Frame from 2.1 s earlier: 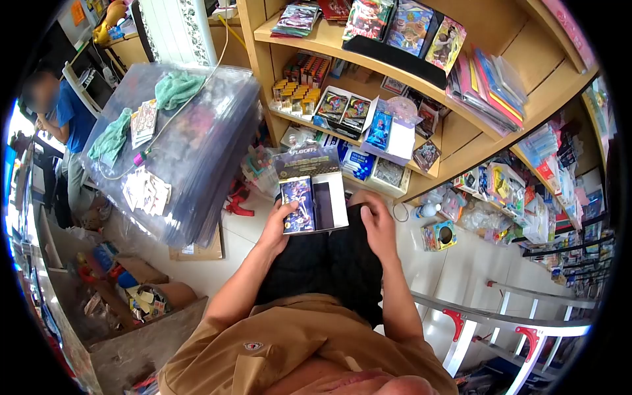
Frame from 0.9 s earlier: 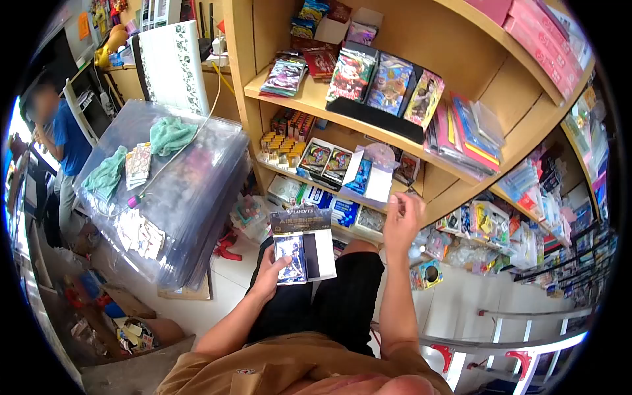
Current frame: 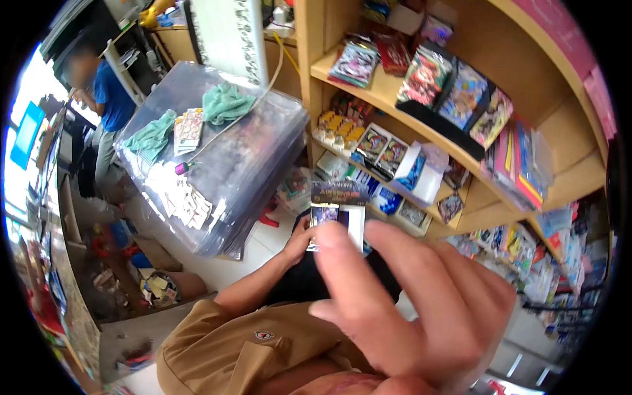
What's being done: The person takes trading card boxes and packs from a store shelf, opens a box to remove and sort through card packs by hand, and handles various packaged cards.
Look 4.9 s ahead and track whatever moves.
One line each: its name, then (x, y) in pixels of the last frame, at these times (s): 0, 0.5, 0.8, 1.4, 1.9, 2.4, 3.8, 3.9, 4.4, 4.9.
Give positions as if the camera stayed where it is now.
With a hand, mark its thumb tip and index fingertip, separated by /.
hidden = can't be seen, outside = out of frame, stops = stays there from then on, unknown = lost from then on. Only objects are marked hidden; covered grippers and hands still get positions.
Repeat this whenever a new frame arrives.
black display tray of card packs: (455, 103) (455, 103) (454, 96) (479, 79) (496, 56) (479, 61) (470, 66) stops
stack of dark purple card packs: (324, 216) (318, 229) (322, 228) stops
right hand: (328, 284)/(331, 230) (417, 163)/(433, 139) (446, 138)/(454, 129) (473, 110)/(481, 110) (500, 74)/(499, 71) (482, 80)/(481, 80) (468, 79)/(466, 80) (471, 75)/(469, 76) (498, 79)/(498, 77) (486, 79)/(486, 72)

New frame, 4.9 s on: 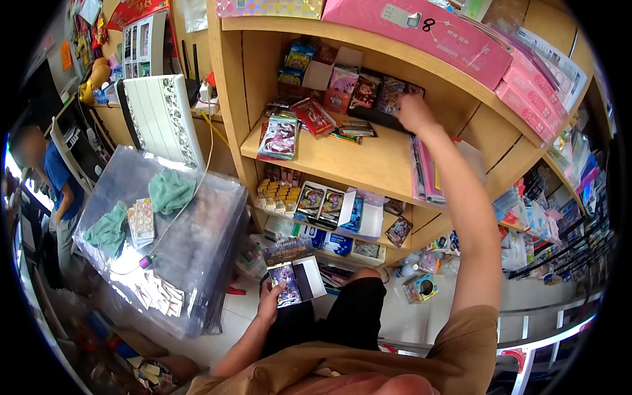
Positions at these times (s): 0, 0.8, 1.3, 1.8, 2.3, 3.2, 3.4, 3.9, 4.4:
open Playoffs card box: (295, 274) (296, 274) (295, 277) (294, 272) (285, 253) (286, 291) (289, 296) (283, 294) (286, 291)
black display tray of card packs: (386, 101) (405, 90) (375, 128) (365, 139) (359, 136) (359, 146) stops
stack of dark purple card packs: (284, 284) (286, 285) (285, 288) (283, 283) (273, 267) (278, 301) (279, 306) (272, 303) (275, 301)
left hand: (282, 284)/(277, 277) (282, 284)/(277, 277) (282, 287)/(274, 278) (281, 283)/(276, 273) (268, 263)/(272, 259) (274, 299)/(265, 292) stops
right hand: (402, 111)/(401, 105) (410, 101)/(411, 110) (392, 154)/(390, 146) (376, 168)/(373, 161) (362, 167)/(359, 161) (282, 208)/(284, 200) (315, 182)/(317, 174) (345, 283)/(353, 275) (324, 251)/(318, 248)

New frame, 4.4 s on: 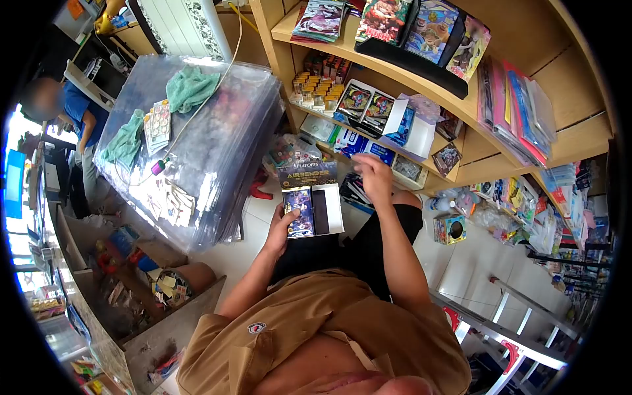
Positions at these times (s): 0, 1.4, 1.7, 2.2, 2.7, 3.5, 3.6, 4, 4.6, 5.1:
open Playoffs card box: (312, 201) (309, 200) (314, 200) (316, 200) (310, 200) (311, 200) (310, 200) (315, 201) (311, 201) (355, 232)
stack of blue card packs: (402, 125) (402, 125) (402, 125) (395, 132) (401, 132) (408, 122) (422, 126) (336, 213) (342, 200) (388, 240)
stack of dark purple card packs: (298, 212) (296, 211) (303, 210) (306, 210) (299, 211) (299, 211) (296, 212) (300, 215) (296, 216) (338, 244)
left hand: (297, 211)/(294, 202) (291, 211)/(292, 202) (297, 209)/(297, 199) (300, 208)/(299, 200) (296, 208)/(296, 201) (294, 208)/(295, 202) (294, 209)/(295, 202) (300, 210)/(298, 202) (296, 213)/(293, 204) (335, 238)/(325, 220)
right hand: (363, 162)/(356, 157) (385, 161)/(383, 159) (411, 128)/(408, 123) (403, 115)/(404, 115) (395, 121)/(400, 115) (400, 116)/(409, 117) (412, 125)/(418, 124) (335, 213)/(334, 205) (348, 197)/(338, 190) (392, 241)/(387, 230)

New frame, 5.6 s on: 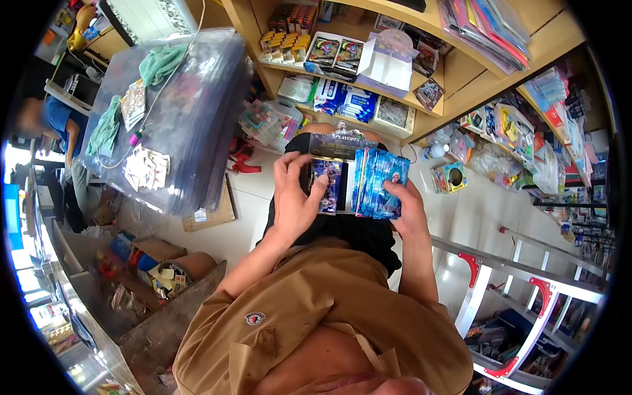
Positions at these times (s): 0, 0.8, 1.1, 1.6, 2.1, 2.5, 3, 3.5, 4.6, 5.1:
open Playoffs card box: (343, 175) (323, 143) (323, 143) (323, 143) (337, 171) (337, 165) (337, 168) (335, 170) (336, 173) (335, 166)
stack of blue card packs: (380, 184) (369, 171) (367, 180) (392, 178) (351, 179) (350, 171) (348, 171) (349, 179) (350, 184) (347, 198)
pink and yellow card pack: hidden hidden (346, 152) (298, 168) (320, 215) (316, 215) (315, 213) (315, 213) (298, 199) (327, 210)
left hand: (326, 180)/(308, 159) (347, 167)/(346, 162) (347, 167)/(342, 169) (293, 150)/(316, 148) (319, 205)/(310, 210) (316, 203)/(308, 209) (315, 201)/(306, 208) (314, 202)/(306, 208) (294, 184)/(298, 185) (322, 206)/(319, 203)
right hand: (388, 183)/(382, 168) (379, 178)/(370, 158) (372, 181)/(366, 161) (404, 177)/(394, 162) (349, 179)/(371, 165) (349, 172)/(362, 169) (347, 178)/(353, 166) (360, 186)/(359, 178) (365, 179)/(366, 170) (351, 187)/(345, 172)

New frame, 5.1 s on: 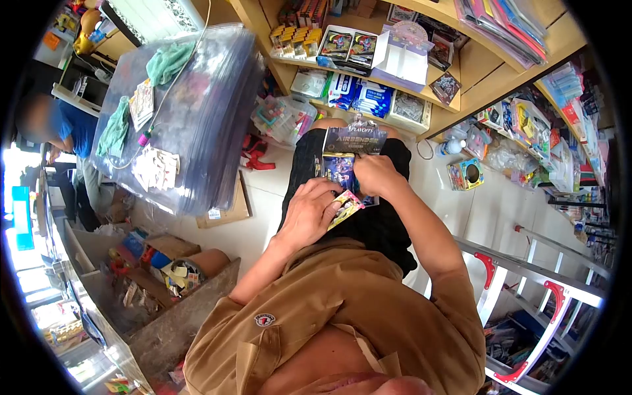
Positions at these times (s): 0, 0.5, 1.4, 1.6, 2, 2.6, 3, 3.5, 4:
stack of blue card packs: (363, 197) (363, 199) (364, 205) (362, 197) (363, 201) (381, 226) (318, 221) (290, 185) (292, 189)
pink and yellow card pack: (343, 209) (338, 210) (338, 216) (339, 215) (338, 216) (318, 199) (302, 260) (306, 227) (309, 232)
stack of dark purple card packs: (338, 172) (338, 172) (338, 172) (338, 172) (338, 172) (338, 172) (338, 172) (334, 187) (332, 187)
left hand: (338, 205)/(334, 202) (333, 205)/(329, 205) (334, 210)/(331, 208) (333, 210)/(330, 209) (334, 209)/(329, 209) (308, 192)/(312, 182) (307, 231)/(312, 217) (275, 187)/(300, 172) (273, 191)/(298, 178)
right hand: (367, 185)/(361, 170) (365, 200)/(363, 176) (369, 200)/(369, 179) (374, 205)/(372, 185) (374, 210)/(371, 196) (388, 237)/(388, 201) (342, 205)/(348, 177) (342, 189)/(357, 169) (335, 190)/(351, 173)

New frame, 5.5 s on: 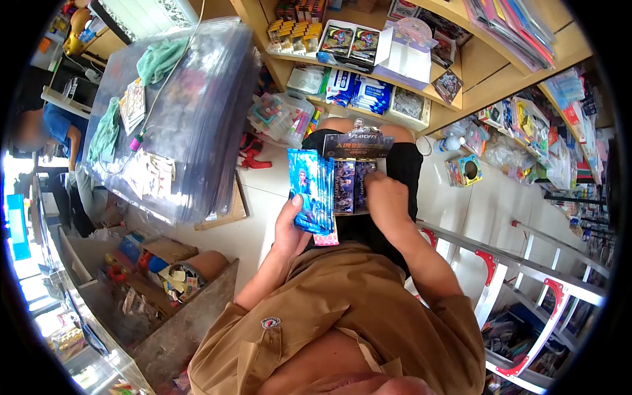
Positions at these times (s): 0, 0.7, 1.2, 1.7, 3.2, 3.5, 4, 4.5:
stack of blue card packs: (311, 191) (388, 180) (372, 186) (371, 186) (375, 189) stops
pink and yellow card pack: (327, 237) (324, 211) (329, 208) (326, 205) (356, 187) (490, 22) outside hidden
left hand: (294, 196)/(314, 181) (323, 193)/(329, 205) (326, 193)/(330, 204) (323, 190)/(327, 201) (334, 183)/(318, 150) (324, 180)/(298, 155) (318, 179)/(306, 162) (327, 175)/(317, 158)
right hand: (374, 187)/(372, 180) (391, 181)/(406, 152) (372, 189)/(382, 161) (379, 182)/(393, 168) (376, 217)/(374, 194) (481, 60)/(497, 43) outside (380, 191)/(383, 181)

